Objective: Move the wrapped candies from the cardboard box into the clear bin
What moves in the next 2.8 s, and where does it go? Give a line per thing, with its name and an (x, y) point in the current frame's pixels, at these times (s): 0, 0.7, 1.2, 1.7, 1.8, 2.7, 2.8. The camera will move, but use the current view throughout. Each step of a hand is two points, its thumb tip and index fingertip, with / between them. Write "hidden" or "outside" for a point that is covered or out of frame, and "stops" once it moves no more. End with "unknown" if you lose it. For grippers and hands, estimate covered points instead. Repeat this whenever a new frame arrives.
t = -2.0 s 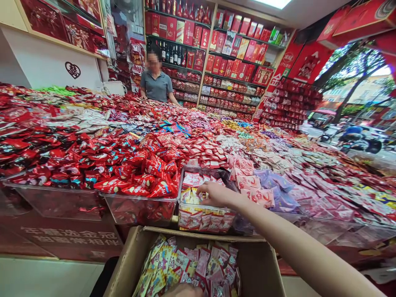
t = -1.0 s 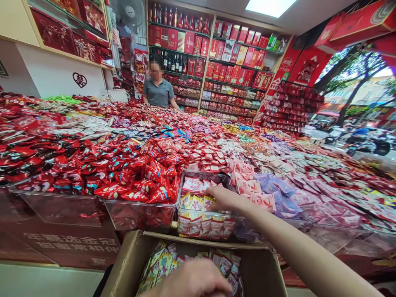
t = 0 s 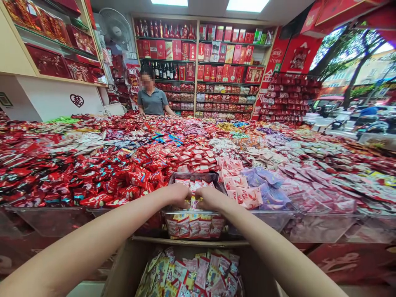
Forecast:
left hand: (188, 207)/(191, 201) (184, 209)/(190, 196) (184, 188)/(190, 183) (173, 288)/(179, 281) (175, 275)/(180, 267) (186, 248)/(188, 253) (187, 252)/(188, 254)
right hand: (199, 207)/(196, 200) (198, 203)/(200, 199) (198, 196)/(197, 197) (210, 279)/(204, 273) (212, 273)/(204, 264) (192, 260)/(191, 276) (189, 265)/(192, 274)

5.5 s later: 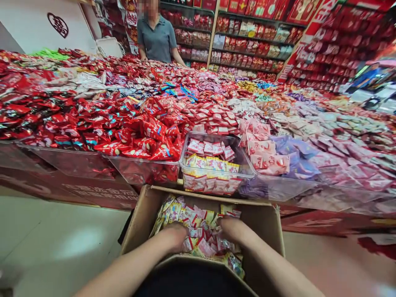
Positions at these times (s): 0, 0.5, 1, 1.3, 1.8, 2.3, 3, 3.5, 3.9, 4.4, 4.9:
small stack of red-edged white candy packets: hidden hidden hidden hidden hidden hidden hidden (192, 232) (202, 225) (194, 222) (185, 219)
white candy packet with red edges: hidden hidden hidden hidden hidden (197, 223) (198, 214) (199, 213) (212, 211) hidden hidden
left hand: (187, 250)/(189, 240) (186, 229)/(190, 219) (195, 209)/(196, 209) (187, 230)/(190, 224) (187, 234)/(192, 223) (199, 215)/(200, 214) (201, 218)/(197, 213) (203, 222)/(194, 216) (197, 214)/(199, 219) (200, 243)/(202, 230) (202, 242)/(206, 234)
right hand: (217, 234)/(216, 231) (195, 220)/(196, 221) (204, 213)/(207, 222) (215, 218)/(214, 219) (199, 241)/(198, 228) (201, 224)/(201, 220) (200, 221)/(203, 214) (197, 238)/(194, 219) (225, 223)/(217, 218) (222, 142)/(222, 146) (223, 144)/(225, 149)

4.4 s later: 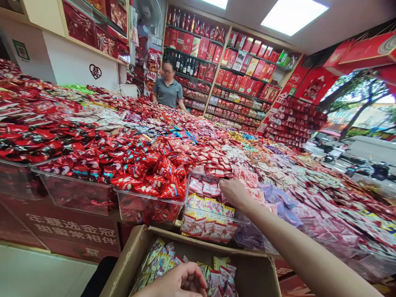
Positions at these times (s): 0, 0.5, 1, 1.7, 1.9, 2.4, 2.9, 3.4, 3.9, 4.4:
small stack of red-edged white candy packets: (199, 275) (191, 270) (183, 265) (179, 263) (180, 263) (181, 264) (181, 265) (182, 266) (181, 261) (178, 260)
pink candy packet with red edges: hidden hidden hidden hidden hidden hidden hidden (221, 181) (197, 216) (184, 253)
left hand: outside/(204, 289) outside/(209, 296) (192, 250)/(200, 253) (191, 251)/(196, 252) (192, 252)/(197, 253) (194, 255)/(199, 256) (196, 257)/(199, 256) (195, 257)/(198, 258) (183, 260)/(199, 251) (191, 247)/(195, 246)
right hand: (224, 186)/(223, 189) (224, 188)/(226, 192) (196, 274)/(206, 275) (228, 180)/(227, 181) (226, 187)/(225, 190) (220, 197)/(220, 194) (220, 193)/(219, 192) (227, 177)/(229, 180) (201, 231)/(205, 233) (219, 192)/(222, 195)

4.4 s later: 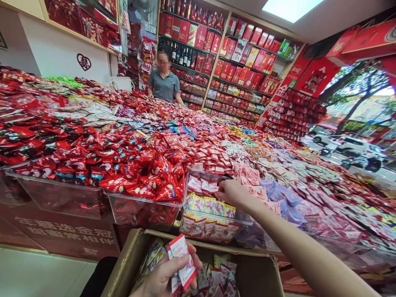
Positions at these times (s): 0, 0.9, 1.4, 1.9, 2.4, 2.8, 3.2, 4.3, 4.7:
pink candy packet with red edges: (183, 260) (183, 266) (186, 269) hidden hidden hidden hidden hidden hidden
pink cartoon candy packet with red edges: hidden hidden (216, 222) (187, 269) stops
left hand: (191, 253)/(195, 251) (192, 259)/(193, 258) (189, 255)/(200, 256) (190, 256)/(197, 252) (189, 255)/(196, 252) (190, 257)/(196, 253) (191, 259)/(197, 254) stops
right hand: (220, 191)/(223, 194) (219, 194)/(220, 197) (220, 236)/(221, 238) (224, 185)/(218, 185) (221, 200)/(217, 193) (220, 202)/(215, 193) (216, 197)/(217, 193) (221, 179)/(219, 179) (217, 191)/(213, 191)

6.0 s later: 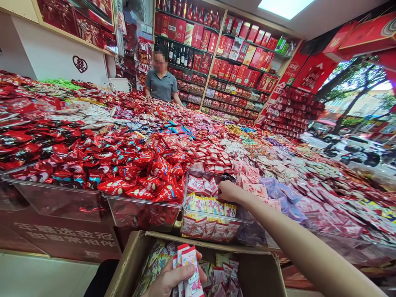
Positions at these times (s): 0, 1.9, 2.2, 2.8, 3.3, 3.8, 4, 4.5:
pink cartoon candy packet with red edges: (191, 273) (191, 274) (192, 278) (198, 268) (234, 186) hidden hidden hidden
left hand: (195, 265)/(200, 250) (194, 266)/(200, 253) (195, 265)/(200, 257) (201, 270)/(199, 261) (201, 264)/(199, 257) (196, 269)/(197, 263) (197, 270)/(198, 262) (198, 272)/(199, 264)

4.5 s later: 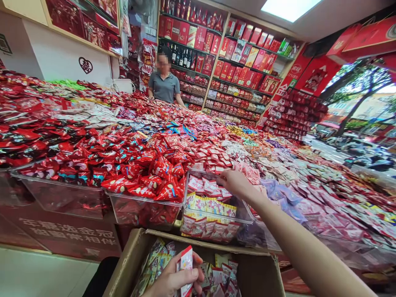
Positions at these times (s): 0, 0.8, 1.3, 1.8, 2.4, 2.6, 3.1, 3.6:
small stack of red-edged white candy packets: (186, 271) (186, 270) (188, 270) (187, 270) (188, 270) (188, 271) (189, 269) (192, 277)
left hand: (198, 270)/(199, 263) (198, 270)/(199, 262) (199, 273)/(200, 264) (199, 273)/(200, 265) (199, 274)/(200, 266) (199, 274)/(200, 265) (198, 277)/(201, 261) (203, 263)/(207, 254)
right hand: (221, 179)/(221, 181) (205, 189)/(208, 182) (226, 191)/(224, 191) (217, 192)/(218, 189) (229, 188)/(226, 192) (226, 191)/(224, 193) (222, 198)/(220, 201) (206, 272)/(204, 275)

